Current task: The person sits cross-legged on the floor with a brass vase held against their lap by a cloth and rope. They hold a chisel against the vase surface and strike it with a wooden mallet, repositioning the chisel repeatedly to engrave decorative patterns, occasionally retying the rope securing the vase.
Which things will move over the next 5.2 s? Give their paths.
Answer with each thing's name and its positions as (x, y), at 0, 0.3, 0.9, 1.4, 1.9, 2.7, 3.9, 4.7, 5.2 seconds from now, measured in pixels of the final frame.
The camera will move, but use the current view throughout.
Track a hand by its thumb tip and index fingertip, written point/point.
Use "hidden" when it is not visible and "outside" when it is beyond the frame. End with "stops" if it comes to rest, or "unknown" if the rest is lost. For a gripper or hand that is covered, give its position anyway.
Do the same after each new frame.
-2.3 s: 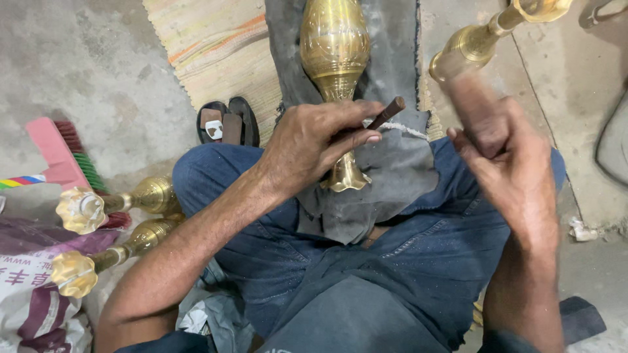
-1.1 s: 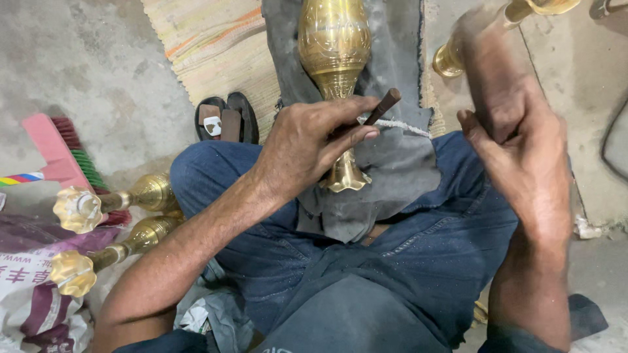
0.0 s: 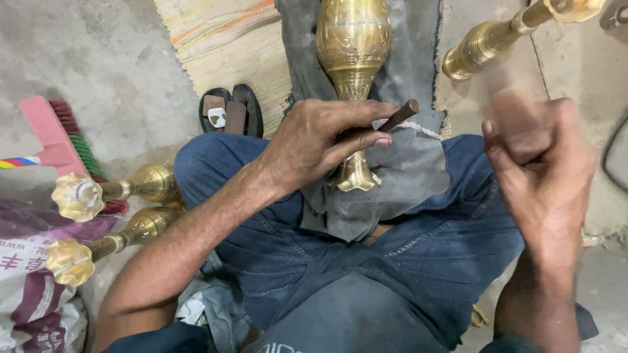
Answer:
dark metal chisel: (389, 124) (388, 127) (389, 134) (379, 136) (317, 92) (396, 113) (402, 122) (401, 127) (395, 129)
wooden block mallet: (515, 113) (478, 119) (558, 95) (463, 130) (360, 197) (464, 118) (509, 127) (479, 140) (533, 120)
left hand: (382, 147)/(393, 114) (379, 150)/(392, 118) (376, 156)/(391, 124) (365, 157)/(380, 127) (323, 113)/(324, 80) (395, 137)/(395, 109) (398, 142)/(403, 117) (394, 146)/(403, 120) (385, 153)/(398, 122)
right hand: (487, 139)/(519, 123) (483, 140)/(512, 121) (491, 148)/(523, 127) (491, 151)/(512, 131) (383, 210)/(377, 178) (453, 158)/(480, 126) (457, 176)/(486, 156) (462, 167)/(492, 142) (466, 165)/(498, 145)

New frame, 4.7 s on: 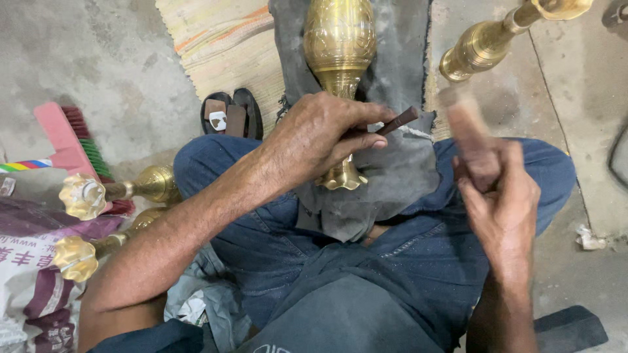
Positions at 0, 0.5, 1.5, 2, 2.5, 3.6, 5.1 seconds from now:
dark metal chisel: (390, 126) (384, 129) (383, 136) (383, 141) (383, 142) (380, 145) (276, 62)
wooden block mallet: (472, 139) (525, 118) (456, 136) (481, 142) (539, 125) (490, 135) (378, 157)
left hand: (383, 145)/(393, 120) (375, 152)/(387, 122) (377, 156)/(389, 127) (372, 160)/(390, 132) (372, 161)/(390, 133) (368, 160)/(385, 132) (286, 73)/(278, 54)
right hand: (456, 167)/(485, 141) (460, 164)/(491, 145) (463, 164)/(496, 139) (462, 160)/(501, 133) (482, 164)/(516, 144) (481, 157)/(516, 131) (380, 191)/(399, 165)

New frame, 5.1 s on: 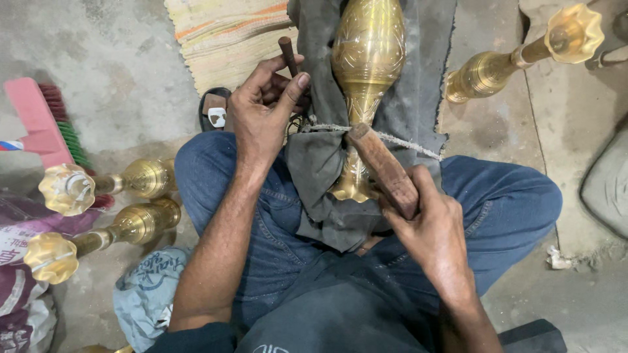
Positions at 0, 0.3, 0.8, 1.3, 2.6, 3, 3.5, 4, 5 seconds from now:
dark metal chisel: (292, 67) (279, 64) (357, 135) (357, 132) (354, 144) (356, 139) (357, 128) (356, 132) (346, 142)
wooden block mallet: (385, 172) (377, 171) (442, 120) (451, 95) (451, 114) (445, 111) (436, 88) (443, 107) (431, 111)
engraved brass vase: (367, 75) (368, 74) (412, 79) stops
left hand: (302, 79)/(296, 58) (294, 77)/(285, 57) (367, 151)/(360, 124) (361, 144)/(350, 122) (361, 146)/(351, 129) (360, 146)/(351, 128) (362, 145)/(351, 123) (361, 144)/(353, 125) (357, 145)/(344, 133)
right hand: (384, 205)/(406, 181) (381, 207)/(396, 178) (456, 157)/(473, 113) (462, 102)/(476, 74) (490, 115)/(506, 103) (494, 121)/(504, 103) (473, 122)/(496, 95) (470, 113)/(492, 88) (481, 104)/(492, 91)

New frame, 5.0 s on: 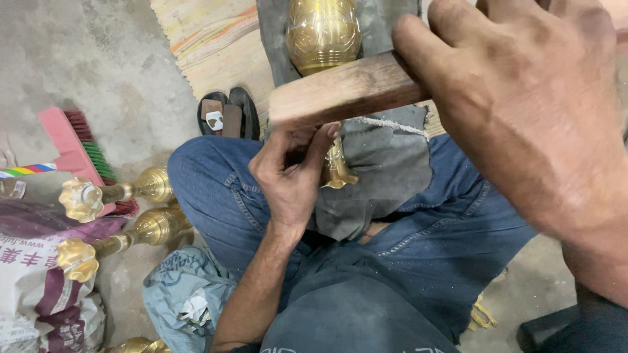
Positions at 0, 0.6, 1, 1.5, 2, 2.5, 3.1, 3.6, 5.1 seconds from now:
dark metal chisel: (318, 128) (336, 124) (340, 120) (333, 124) (334, 103) stops
wooden block mallet: (383, 83) (416, 84) (428, 84) (421, 90) (410, 49) (410, 69) (442, 32) (390, 40) (394, 62)
left hand: (330, 130)/(314, 120) (342, 134)/(332, 114) (346, 131)/(334, 113) (341, 132)/(328, 119) (342, 126)/(336, 94) (340, 126)/(333, 95) (341, 127)/(334, 93) (339, 127)/(334, 95) (341, 126)/(338, 98)
right hand: (435, 68)/(438, 51) (458, 88)/(465, 55) (454, 92)/(467, 63) (446, 96)/(459, 65) (439, 63)/(468, 51) (424, 85)/(442, 50) (407, 59)/(435, 15) (412, 79)/(424, 26) (423, 84)/(446, 51)

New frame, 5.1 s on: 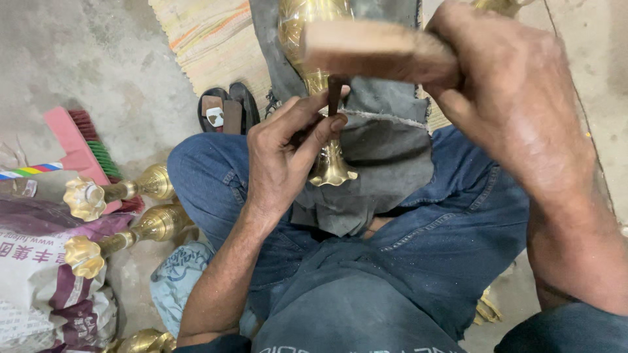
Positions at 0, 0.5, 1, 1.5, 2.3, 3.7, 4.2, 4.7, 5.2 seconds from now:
dark metal chisel: (334, 99) (334, 100) (332, 105) (327, 108) (326, 105) (315, 106) (347, 108) stops
wooden block mallet: (392, 54) (406, 36) (402, 66) (389, 46) (389, 56) (400, 69) (415, 91) (417, 80) (427, 77)
left hand: (339, 122)/(335, 92) (339, 123)/(334, 90) (338, 123)/(334, 94) (334, 126)/(329, 101) (338, 131)/(329, 109) (326, 125)/(321, 96) (345, 128)/(346, 95) stops
right hand: (423, 76)/(446, 40) (426, 74)/(445, 50) (426, 81)/(444, 48) (435, 76)/(445, 42) (436, 69)/(441, 47) (434, 82)/(455, 52) (437, 107)/(448, 73) (444, 93)/(470, 63) (438, 106)/(466, 75)

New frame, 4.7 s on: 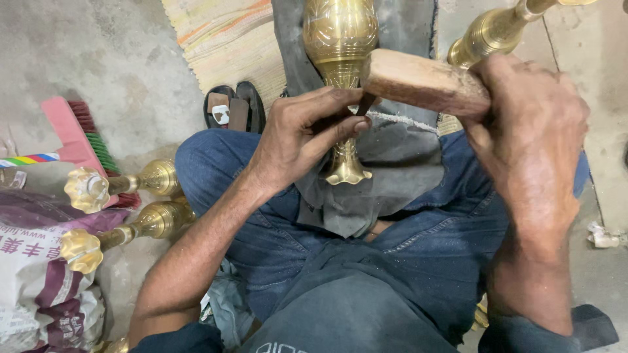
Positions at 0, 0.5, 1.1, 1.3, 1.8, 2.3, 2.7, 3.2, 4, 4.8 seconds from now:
dark metal chisel: (364, 106) (364, 105) (361, 110) (361, 112) (362, 112) (357, 118) (371, 113) (378, 114) hidden (254, 90)
wooden block mallet: (432, 85) (443, 83) (433, 88) (431, 90) (455, 78) (420, 94) (495, 62) (443, 95) (416, 106) (376, 172)
left hand: (362, 127)/(367, 94) (360, 128)/(366, 93) (356, 132)/(363, 99) (356, 133)/(361, 101) (353, 133)/(360, 101) (352, 132)/(358, 103) (362, 134)/(367, 100) (369, 136)/(377, 103) (351, 143)/(358, 116) (275, 96)/(266, 74)
right hand: (457, 99)/(485, 70) (452, 111)/(481, 82) (464, 104)/(488, 79) (463, 106)/(485, 81) (450, 106)/(482, 76) (460, 110)/(484, 82) (477, 102)/(497, 75) (467, 117)/(493, 101) (456, 108)/(479, 84) (395, 178)/(401, 144)

